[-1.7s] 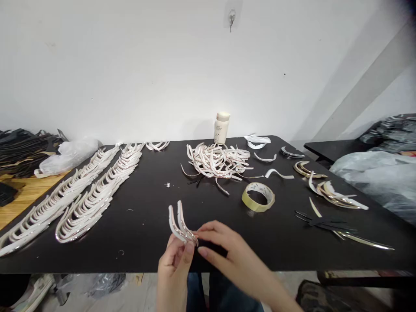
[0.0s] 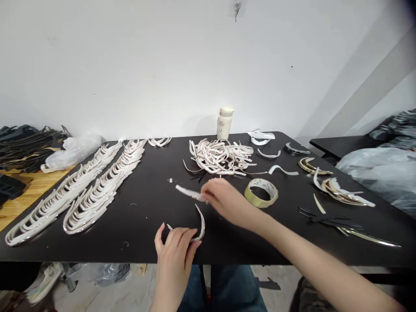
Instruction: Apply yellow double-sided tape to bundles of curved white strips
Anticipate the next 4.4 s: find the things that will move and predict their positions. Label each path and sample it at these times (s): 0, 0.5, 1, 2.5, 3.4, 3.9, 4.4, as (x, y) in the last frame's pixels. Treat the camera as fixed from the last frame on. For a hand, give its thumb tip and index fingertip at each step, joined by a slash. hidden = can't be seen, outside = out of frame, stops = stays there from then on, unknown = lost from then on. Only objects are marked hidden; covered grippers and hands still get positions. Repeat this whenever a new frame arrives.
bundle of curved white strips: (201, 230) (190, 239) (195, 228) (192, 212) (203, 229) (208, 232) (209, 253)
single curved white strip: (191, 193) (194, 218) (200, 217) (206, 217) (210, 228) hidden hidden
left hand: (192, 239)/(198, 235) (191, 237)/(191, 222) (191, 234)/(194, 238) (193, 218)/(193, 221) (207, 251)/(206, 255) (200, 243)/(205, 243) (212, 279)/(216, 295)
right hand: (202, 193)/(205, 200) (193, 228)/(192, 229) (205, 226)/(209, 219) (207, 221)/(205, 219) (215, 247)/(207, 239) (214, 248)/(204, 242) (210, 260)/(204, 280)

